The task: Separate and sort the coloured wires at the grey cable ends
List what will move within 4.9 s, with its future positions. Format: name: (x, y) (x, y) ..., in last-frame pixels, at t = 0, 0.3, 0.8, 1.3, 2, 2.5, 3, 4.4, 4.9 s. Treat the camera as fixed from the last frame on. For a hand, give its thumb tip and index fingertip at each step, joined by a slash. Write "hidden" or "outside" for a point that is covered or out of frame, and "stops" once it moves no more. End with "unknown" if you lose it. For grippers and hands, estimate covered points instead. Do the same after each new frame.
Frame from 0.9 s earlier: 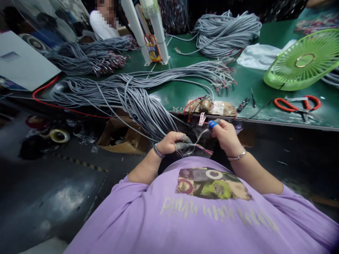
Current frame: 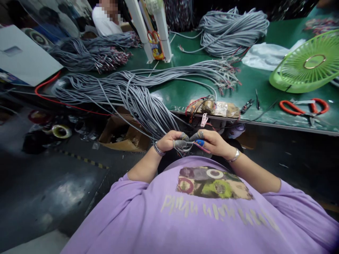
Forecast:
grey cable with coloured wire ends: (190, 143) (192, 147) (194, 126) (197, 129) (198, 132) (197, 140) (195, 134) (195, 145) (192, 134)
left hand: (186, 144)/(188, 145) (189, 148)/(190, 149) (193, 128)/(194, 127) (198, 130)/(197, 130) (200, 133)/(198, 134) (196, 143)/(196, 144) (194, 135)/(195, 135) (194, 146)/(194, 147) (191, 138)/(189, 139)
right hand: (195, 143)/(193, 143) (205, 132)/(211, 139) (205, 117)/(201, 125) (208, 113)/(203, 124) (207, 111)/(203, 120) (211, 115)/(205, 125) (207, 112)/(202, 120) (211, 116)/(203, 125) (202, 139)/(195, 133)

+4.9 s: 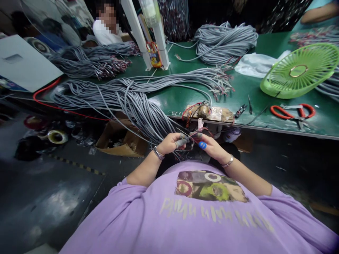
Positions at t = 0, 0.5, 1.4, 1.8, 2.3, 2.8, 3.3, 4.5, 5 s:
grey cable with coloured wire ends: (189, 138) (188, 145) (193, 132) (193, 135) (194, 140) (191, 143) (193, 139) (176, 140) hidden
left hand: (188, 142)/(186, 143) (187, 146)/(188, 146) (195, 133)/(194, 131) (195, 137)/(194, 136) (193, 142)/(193, 142) (189, 145)/(190, 143) (192, 141)/(192, 139) (182, 132)/(183, 131) (164, 96)/(162, 91)
right hand: (198, 143)/(192, 137) (208, 139)/(205, 136) (202, 115)/(201, 125) (203, 114)/(202, 125) (209, 117)/(202, 128) (207, 117)/(199, 126) (203, 114)/(199, 124) (229, 110)/(227, 120) (237, 102)/(235, 109)

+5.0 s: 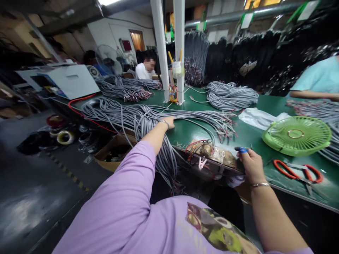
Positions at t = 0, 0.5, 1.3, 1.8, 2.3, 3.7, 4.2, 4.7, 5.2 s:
bunch of grey cables with coloured wire ends: (183, 119) (183, 120) (207, 149) (188, 178) (174, 179) (172, 176) (164, 170) (173, 182) (163, 167)
left hand: (174, 126)/(173, 121) (180, 127)/(176, 125) (206, 154)/(200, 150) (191, 177)/(190, 185) (173, 179)/(175, 184) (172, 175)/(173, 180) (166, 168)/(164, 180) (171, 184)/(173, 188) (163, 170)/(168, 176)
right hand: (240, 149)/(238, 155) (240, 149)/(238, 154) (242, 148)/(239, 153) (242, 149)/(239, 149) (230, 165)/(224, 159) (182, 179)/(183, 175) (196, 176)/(201, 185) (184, 181)/(182, 180) (209, 181)/(210, 185)

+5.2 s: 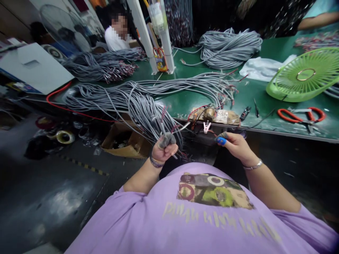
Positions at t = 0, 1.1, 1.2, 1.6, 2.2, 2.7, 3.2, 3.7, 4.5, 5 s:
bunch of grey cables with coloured wire ends: (169, 135) (192, 149) (193, 143) (196, 139) (199, 140) (198, 154) (194, 144) (197, 139) (189, 145) (188, 144)
left hand: (170, 139)/(176, 144) (193, 151)/(194, 152) (194, 147)/(194, 146) (201, 140)/(200, 139) (203, 142)/(201, 141) (199, 155)/(197, 156) (198, 147)/(197, 147) (202, 141)/(200, 140) (193, 149)/(192, 150) (191, 146)/(189, 147)
right hand: (216, 140)/(216, 144) (218, 127)/(222, 135) (219, 124)/(219, 134) (210, 117)/(204, 129) (211, 115)/(205, 126) (216, 120)/(207, 129) (209, 118)/(204, 127) (209, 116)/(205, 127) (205, 134)/(204, 134) (196, 142)/(195, 141)

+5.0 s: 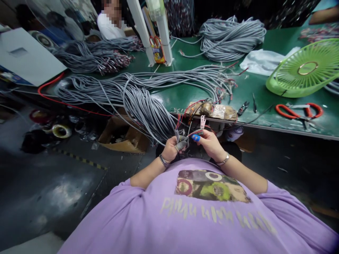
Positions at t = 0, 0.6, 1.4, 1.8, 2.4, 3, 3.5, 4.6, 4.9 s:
bunch of grey cables with coloured wire ends: (184, 140) (185, 136) (190, 139) (183, 138) (194, 150) (193, 146) (193, 137) (194, 139) (192, 147)
left hand: (186, 141)/(185, 142) (190, 139)/(187, 138) (192, 145)/(192, 145) (187, 141)/(186, 139) (190, 149)/(194, 146) (190, 148)/(189, 148) (191, 137)/(191, 134) (192, 140)/(192, 139) (189, 149)/(190, 148)
right hand: (192, 137)/(191, 137) (190, 137)/(194, 139) (207, 140)/(203, 140) (209, 135)/(209, 140) (201, 148)/(206, 153) (203, 133)/(204, 138) (203, 121)/(203, 129) (209, 113)/(202, 123) (211, 116)/(203, 126)

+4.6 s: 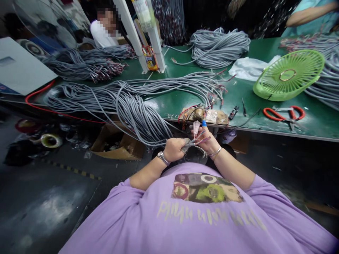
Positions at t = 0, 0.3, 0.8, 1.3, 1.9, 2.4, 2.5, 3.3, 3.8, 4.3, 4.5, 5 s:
bunch of grey cables with coloured wire ends: (189, 144) (187, 152) (187, 145) (189, 140) (187, 147) (178, 142) (176, 142) (180, 151) (185, 147) (184, 146) (186, 145) (187, 136)
left hand: (187, 145)/(187, 145) (184, 155)/(185, 154) (184, 147)/(185, 144) (188, 141)/(187, 139) (183, 150)/(185, 147) (180, 141)/(186, 148) (181, 141)/(186, 149) (179, 134)/(180, 142) (182, 143)/(185, 145) (181, 148)/(179, 146) (188, 150)/(187, 153) (186, 138)/(187, 138)
right hand: (202, 118)/(196, 128) (204, 121)/(197, 131) (196, 120)/(194, 129) (198, 119)/(194, 127) (202, 121)/(196, 129) (195, 133)/(194, 136) (194, 139)/(193, 139) (189, 146)/(192, 149) (193, 142)/(194, 145) (195, 140)/(196, 143) (193, 140)/(194, 144) (197, 148)/(197, 148)

